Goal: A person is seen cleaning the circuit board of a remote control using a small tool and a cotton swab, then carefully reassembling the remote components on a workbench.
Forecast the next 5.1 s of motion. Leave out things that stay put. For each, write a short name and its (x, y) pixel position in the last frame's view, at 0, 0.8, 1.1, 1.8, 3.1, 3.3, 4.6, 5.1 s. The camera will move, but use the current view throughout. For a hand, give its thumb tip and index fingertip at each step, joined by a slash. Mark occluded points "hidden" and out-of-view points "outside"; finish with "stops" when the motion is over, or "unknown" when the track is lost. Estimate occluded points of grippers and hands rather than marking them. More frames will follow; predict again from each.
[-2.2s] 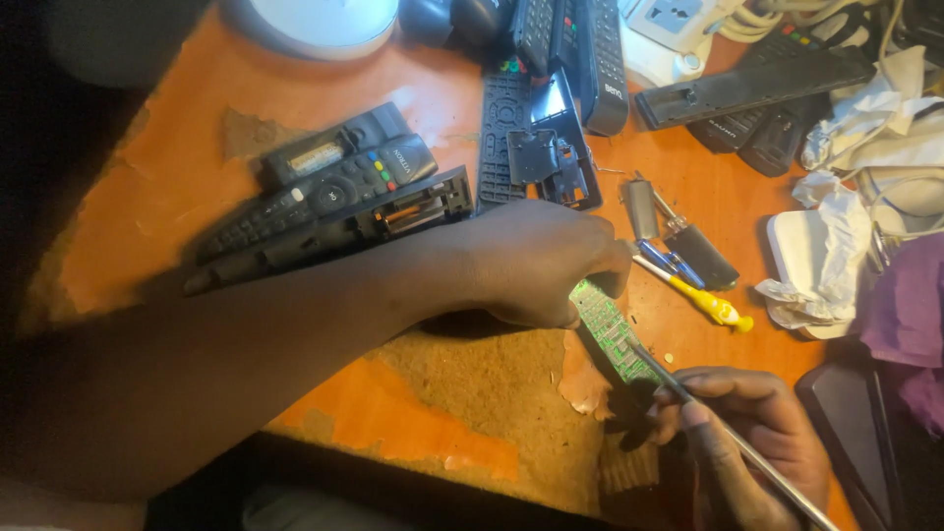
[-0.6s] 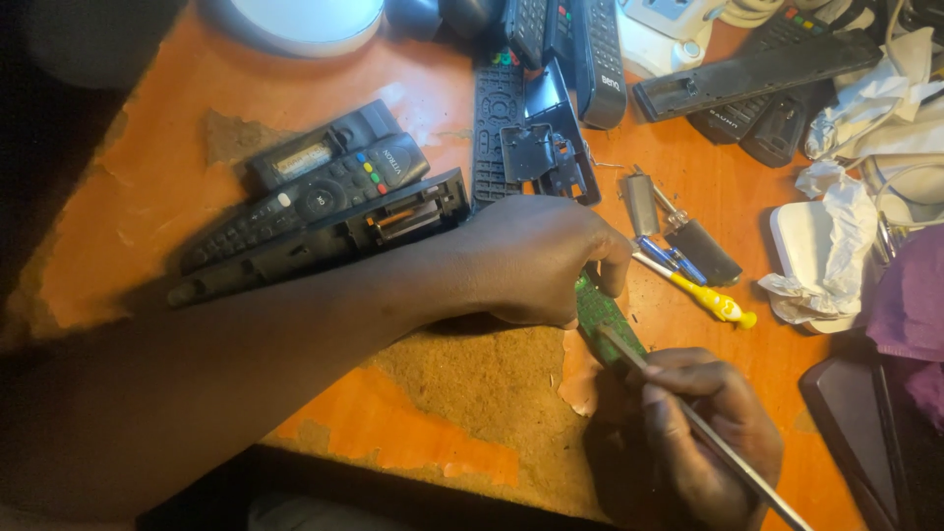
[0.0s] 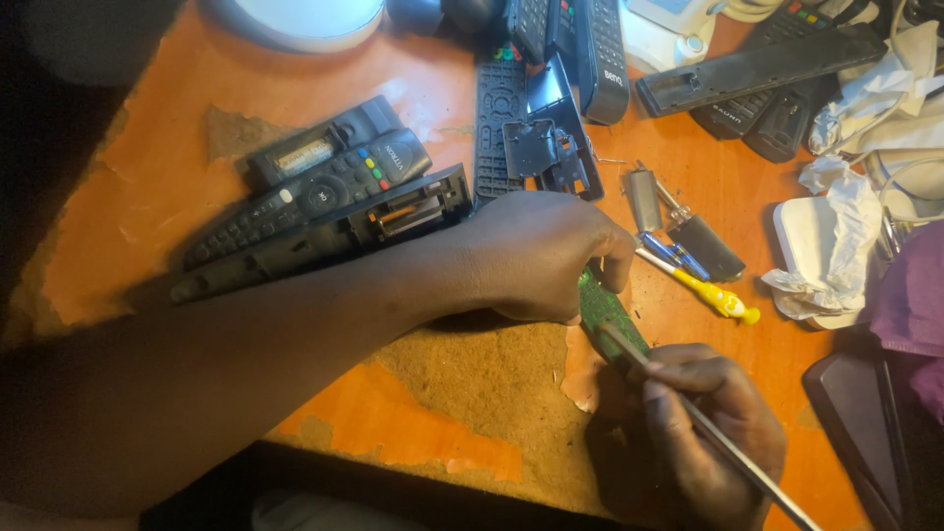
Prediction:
green circuit board: (618, 336) (619, 337) (618, 338) (619, 341) (641, 361) (637, 355) (641, 352) (645, 351)
metal screwdriver shaft: (710, 428) (716, 426) (714, 425) (722, 421) (791, 427) (764, 411) (757, 414) (773, 416)
left hand: (571, 309)/(610, 296) (569, 307)/(607, 292) (565, 302)/(605, 293) (566, 299)/(607, 292) (568, 308)/(613, 296) (570, 313)/(616, 293) (581, 303)/(615, 271) (585, 309)/(617, 268)
right hand: (659, 388)/(654, 385) (662, 379)/(659, 378) (659, 379)/(658, 374) (668, 372)/(666, 369) (784, 383)/(775, 366) (727, 355)/(710, 348) (698, 362)/(696, 351) (720, 367)/(720, 358)

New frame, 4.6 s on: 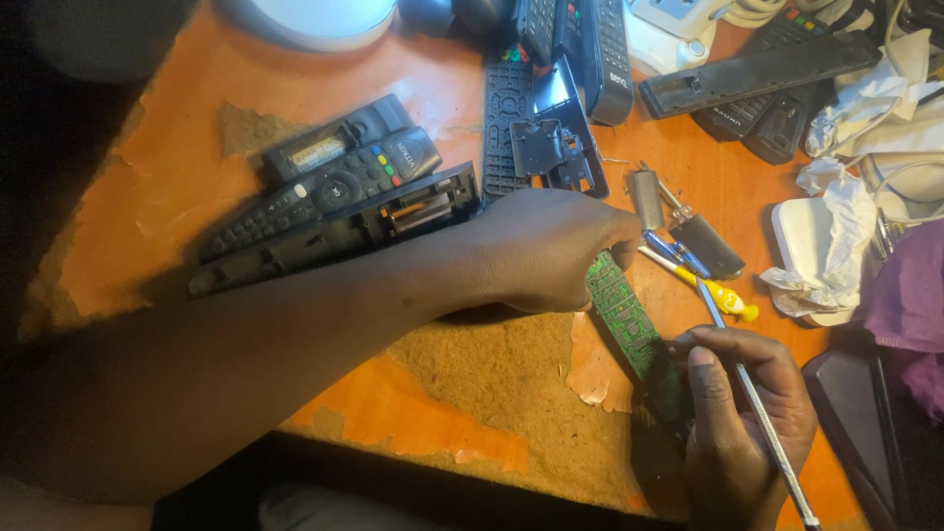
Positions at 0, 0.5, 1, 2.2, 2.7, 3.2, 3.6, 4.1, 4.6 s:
green circuit board: (643, 347) (647, 345) (657, 337) (706, 335) (636, 323) (622, 334) (605, 311) stops
metal screwdriver shaft: (757, 404) (772, 405) (817, 424) (699, 414) stops
black rubber keypad: (504, 124) (504, 124) (504, 124) (504, 124) (504, 124) (513, 177) (557, 144) (577, 153) (571, 101)
black remote back casing: (566, 128) (566, 128) (566, 128) (566, 128) (566, 128) (566, 128) (566, 128) (606, 140) (638, 157)
left hand: (585, 298)/(618, 268) (588, 304)/(620, 265) (599, 312)/(625, 263) (626, 318)/(647, 258) (591, 133)/(632, 124) (533, 157)/(502, 97) (535, 138)/(517, 103) (535, 134)/(537, 103) (588, 139)/(563, 117)
right hand: (699, 356)/(696, 345) (720, 360)/(720, 351) (791, 383)/(791, 356) (728, 413)/(829, 343) (661, 397)/(686, 353) (656, 379)/(671, 348) (574, 215)/(599, 138) (557, 218)/(595, 133) (559, 214)/(615, 110)

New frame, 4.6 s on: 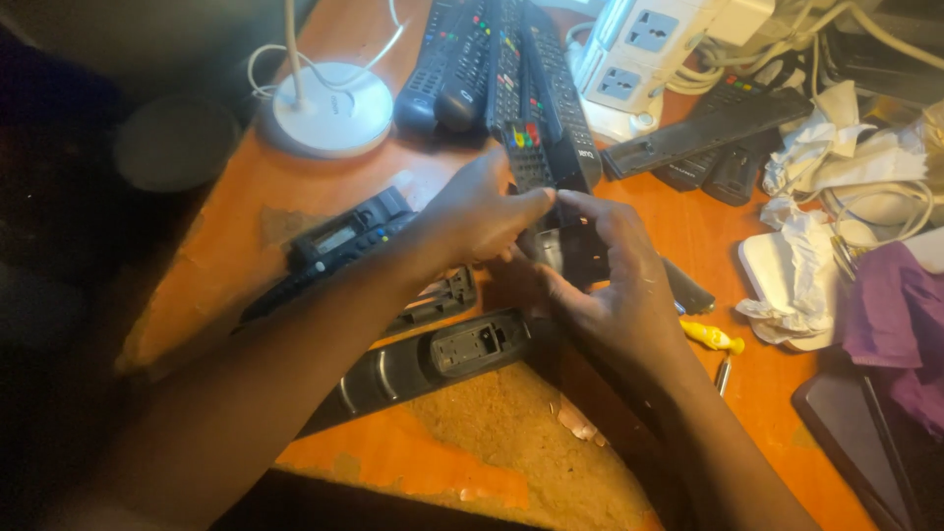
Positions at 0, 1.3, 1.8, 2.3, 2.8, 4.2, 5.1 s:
yellow toothbrush: (696, 330) (696, 330) (669, 333) (694, 250) (647, 228) (666, 230) (640, 250)
black rubber keypad: (531, 180) (523, 180) (529, 199) (538, 235) (553, 243) (557, 261) (549, 242)
black remote back casing: (578, 221) (543, 269) stops
left hand: (549, 207)/(532, 190) (532, 135)/(561, 137) (532, 123)/(567, 165) (563, 150)/(578, 218) (593, 172)/(589, 224) (593, 160)/(567, 295) (561, 135)/(571, 272)
right hand: (531, 269)/(564, 184) (722, 323)/(724, 304) (699, 355)/(699, 344) (716, 268)/(692, 260) (652, 247)/(641, 257) (672, 236)/(668, 260) (654, 263)/(643, 267)

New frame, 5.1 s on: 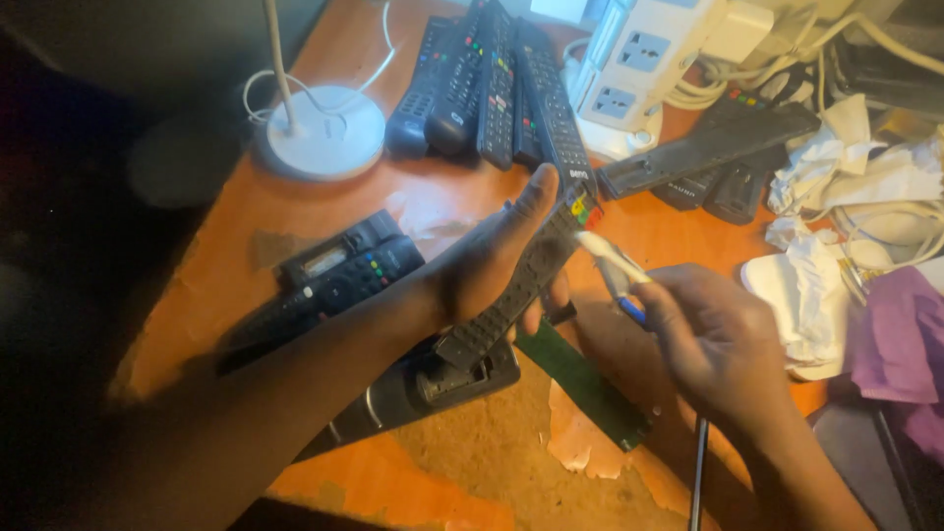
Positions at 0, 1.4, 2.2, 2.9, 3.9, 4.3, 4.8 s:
green circuit board: (581, 383) (581, 383) (581, 383) (581, 383) (581, 383) (581, 383) (565, 362)
yellow toothbrush: (636, 276) (638, 288) (618, 320) (596, 326) stops
black rubber keypad: (528, 279) (496, 214) (461, 180) (492, 166) (565, 229) (599, 202) (542, 145)
black remote back casing: (558, 305) (558, 305) (558, 305) (536, 252) (680, 307) (691, 309) (565, 226)
left hand: (539, 169)/(555, 306) (488, 135)/(539, 181) (446, 99)/(503, 145) (505, 138)/(525, 179) (678, 259)/(640, 264) (694, 196)/(665, 216) (589, 143)/(627, 185)
right hand: (645, 293)/(636, 296) (651, 308)/(639, 291) (616, 347)/(601, 331) (579, 299)/(586, 311) (615, 317)/(612, 336) (665, 371)/(662, 322) (568, 437)/(578, 378)

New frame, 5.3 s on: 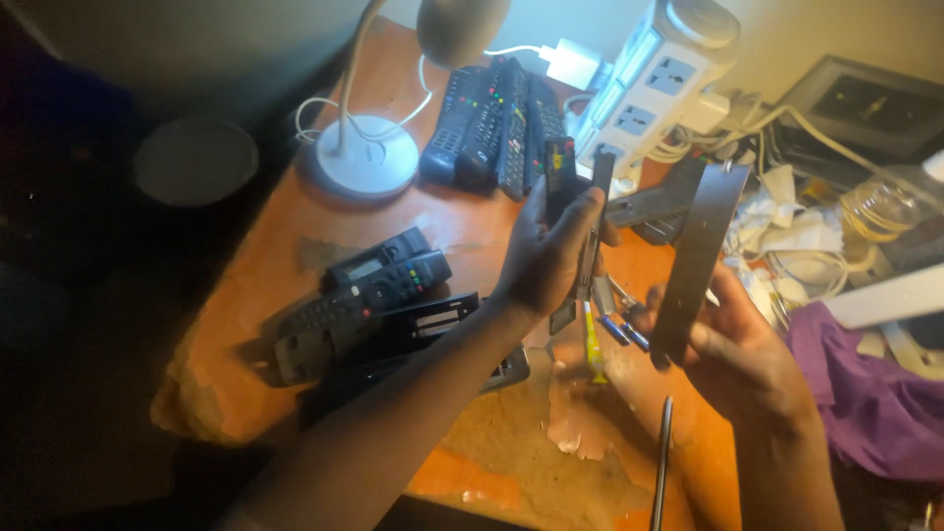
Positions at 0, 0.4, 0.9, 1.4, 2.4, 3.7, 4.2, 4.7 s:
green circuit board: (698, 263) (691, 234) (710, 237) (711, 234) (700, 224) (690, 231) (683, 227) (653, 219)
black rubber keypad: (561, 186) (593, 216) (611, 216) (619, 231) (626, 240) stops
black remote back casing: (588, 236) (613, 219) (627, 237) (639, 242) (643, 249) (644, 253) stops
left hand: (594, 194)/(593, 197) (622, 228)/(630, 186) (640, 231)/(644, 218) (658, 255)/(651, 205) (669, 266)/(661, 218) (668, 269)/(660, 226) (668, 271)/(658, 233) (668, 268)/(659, 239)
right hand: (694, 336)/(679, 263) (663, 297)/(655, 250) (674, 296)/(669, 263) (672, 301)/(678, 266) (655, 308)/(677, 261) (658, 304)/(679, 262) (651, 304)/(689, 252) (653, 306)/(663, 275)

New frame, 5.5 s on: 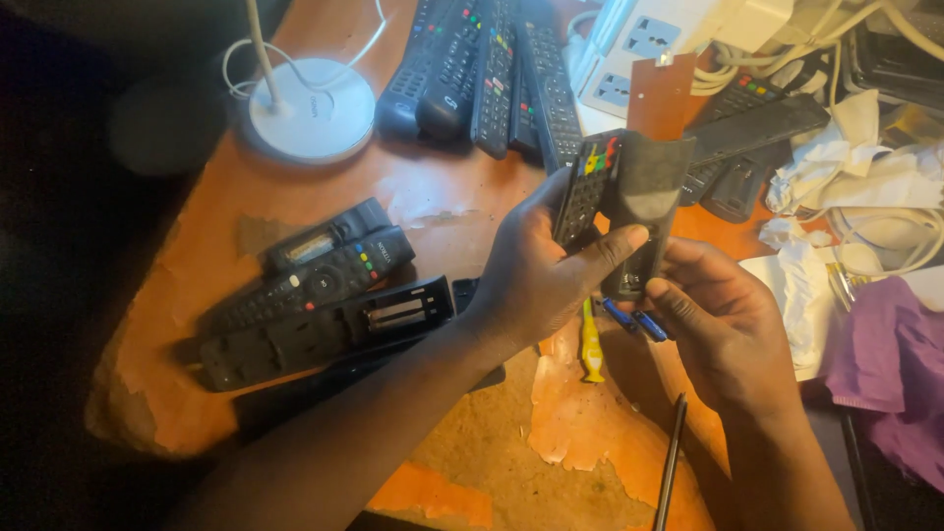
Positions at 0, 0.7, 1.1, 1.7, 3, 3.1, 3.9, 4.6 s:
green circuit board: (655, 125) (687, 132) (705, 145) (718, 143) (671, 126) (665, 125) (658, 136) (558, 159)
black rubber keypad: (586, 192) (591, 194) (599, 202) (604, 206) (591, 193) (592, 193) (598, 205) (524, 213)
black remote back casing: (643, 215) (652, 217) (663, 220) (673, 223) (650, 216) (651, 219) (650, 219) (549, 213)
left hand: (638, 231)/(624, 189) (642, 239)/(632, 170) (646, 245)/(637, 164) (652, 251)/(642, 189) (635, 230)/(617, 215) (636, 233)/(617, 215) (652, 243)/(631, 223) (531, 163)/(597, 160)
right hand: (657, 289)/(646, 252) (635, 309)/(643, 254) (633, 311)/(642, 263) (632, 318)/(643, 269) (639, 305)/(642, 261) (646, 295)/(645, 262) (633, 285)/(645, 254) (723, 240)/(714, 238)

